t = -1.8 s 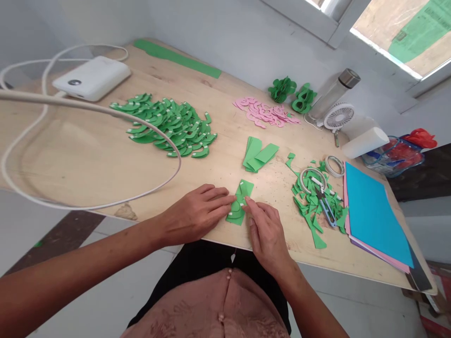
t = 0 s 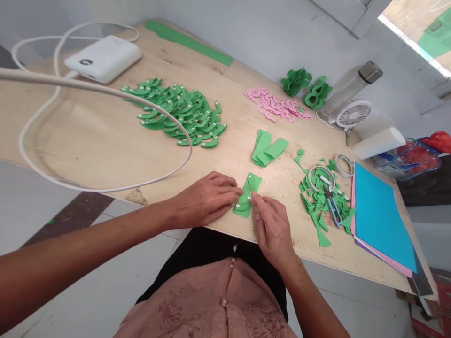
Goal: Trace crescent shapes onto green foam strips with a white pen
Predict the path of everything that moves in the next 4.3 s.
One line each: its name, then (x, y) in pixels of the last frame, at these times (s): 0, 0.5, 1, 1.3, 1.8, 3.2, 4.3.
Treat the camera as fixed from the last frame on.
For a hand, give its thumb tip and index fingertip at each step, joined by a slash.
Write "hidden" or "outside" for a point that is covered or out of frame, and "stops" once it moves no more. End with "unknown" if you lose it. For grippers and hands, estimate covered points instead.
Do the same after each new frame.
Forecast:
right hand: (261, 216)/(253, 191) (260, 217)/(251, 193) (255, 222)/(242, 201) (254, 222)/(241, 200) (254, 222)/(242, 199) (257, 208)/(250, 182) (255, 207)/(250, 184)

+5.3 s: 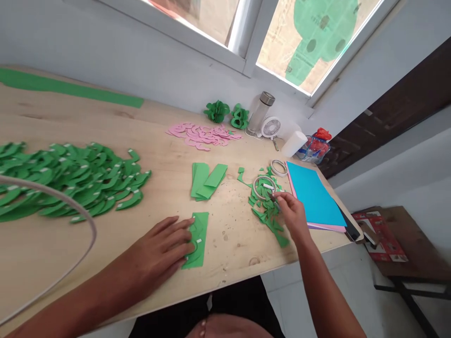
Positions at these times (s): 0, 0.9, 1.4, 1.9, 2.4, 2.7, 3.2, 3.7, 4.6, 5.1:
right hand: (277, 198)/(270, 198) (280, 196)/(277, 199) (280, 194)/(278, 198) (280, 195)/(278, 198) (278, 195)/(278, 199) (278, 195)/(278, 196) (285, 192)/(281, 193) (280, 195)/(278, 199) stops

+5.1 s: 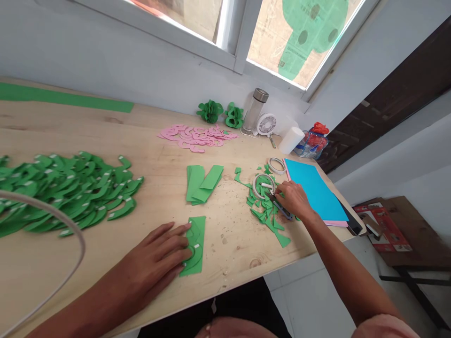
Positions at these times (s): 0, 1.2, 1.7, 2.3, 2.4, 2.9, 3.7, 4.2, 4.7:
white pen: (269, 187) (269, 187) (269, 187) (269, 187) (269, 187) (269, 187) (273, 188) (289, 171) (304, 177)
right hand: (277, 194)/(277, 196) (279, 194)/(277, 197) (278, 193)/(277, 197) (278, 193)/(277, 196) (278, 193)/(277, 196) (281, 189)/(281, 190) (278, 190)/(277, 187) (288, 177)/(289, 177) (293, 176)/(291, 176)

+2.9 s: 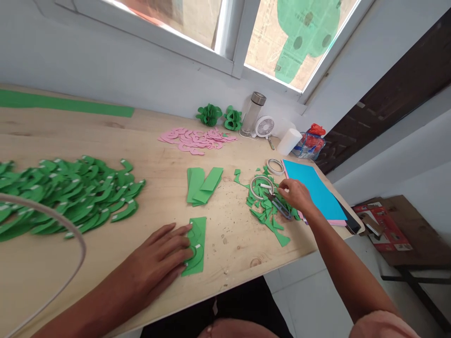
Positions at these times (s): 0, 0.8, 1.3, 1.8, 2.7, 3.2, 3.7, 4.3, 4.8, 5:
white pen: (268, 188) (272, 188) (287, 171) (301, 176) (224, 222) (222, 227) (215, 238) (221, 216) (222, 217) (214, 225)
right hand: (280, 189)/(279, 190) (276, 190)/(276, 187) (286, 178)/(287, 178) (290, 176)/(288, 176) (204, 221)/(198, 220) (201, 224)/(194, 219) (198, 231)/(183, 222) (200, 217)/(193, 218) (200, 217)/(194, 216) (195, 224)/(185, 217)

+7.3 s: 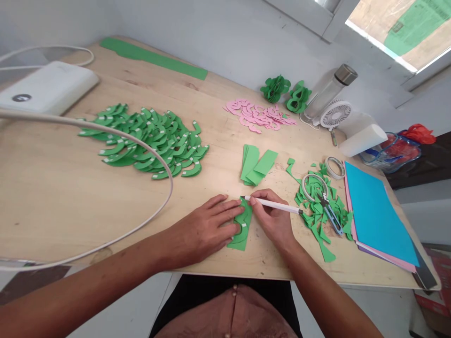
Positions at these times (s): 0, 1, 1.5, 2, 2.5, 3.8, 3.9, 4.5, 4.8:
white pen: (272, 204) (276, 214) (279, 221) (278, 217) (278, 219) (280, 223) (280, 224) stops
right hand: (252, 199)/(251, 202) (256, 207)/(254, 208) (258, 212)/(256, 215) (258, 209)/(256, 211) (257, 211)/(255, 212) (258, 215)/(256, 216) stops

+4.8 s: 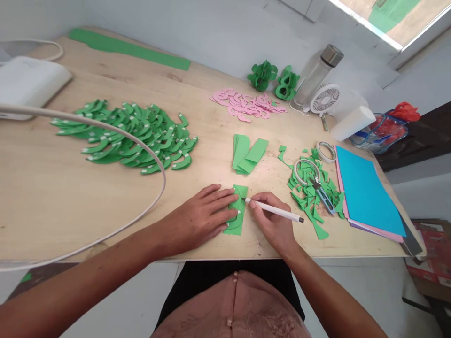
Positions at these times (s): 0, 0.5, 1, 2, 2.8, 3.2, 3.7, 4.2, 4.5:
white pen: (273, 209) (274, 211) (275, 214) (272, 217) (270, 205) (273, 211) (275, 216) (277, 219) (278, 220)
right hand: (252, 202)/(250, 204) (252, 203)/(251, 206) (253, 207)/(252, 209) (250, 209)/(248, 213) (249, 206)/(248, 209) (251, 209)/(250, 214) (254, 212)/(252, 217) (256, 215)/(254, 220) (256, 215)/(254, 220)

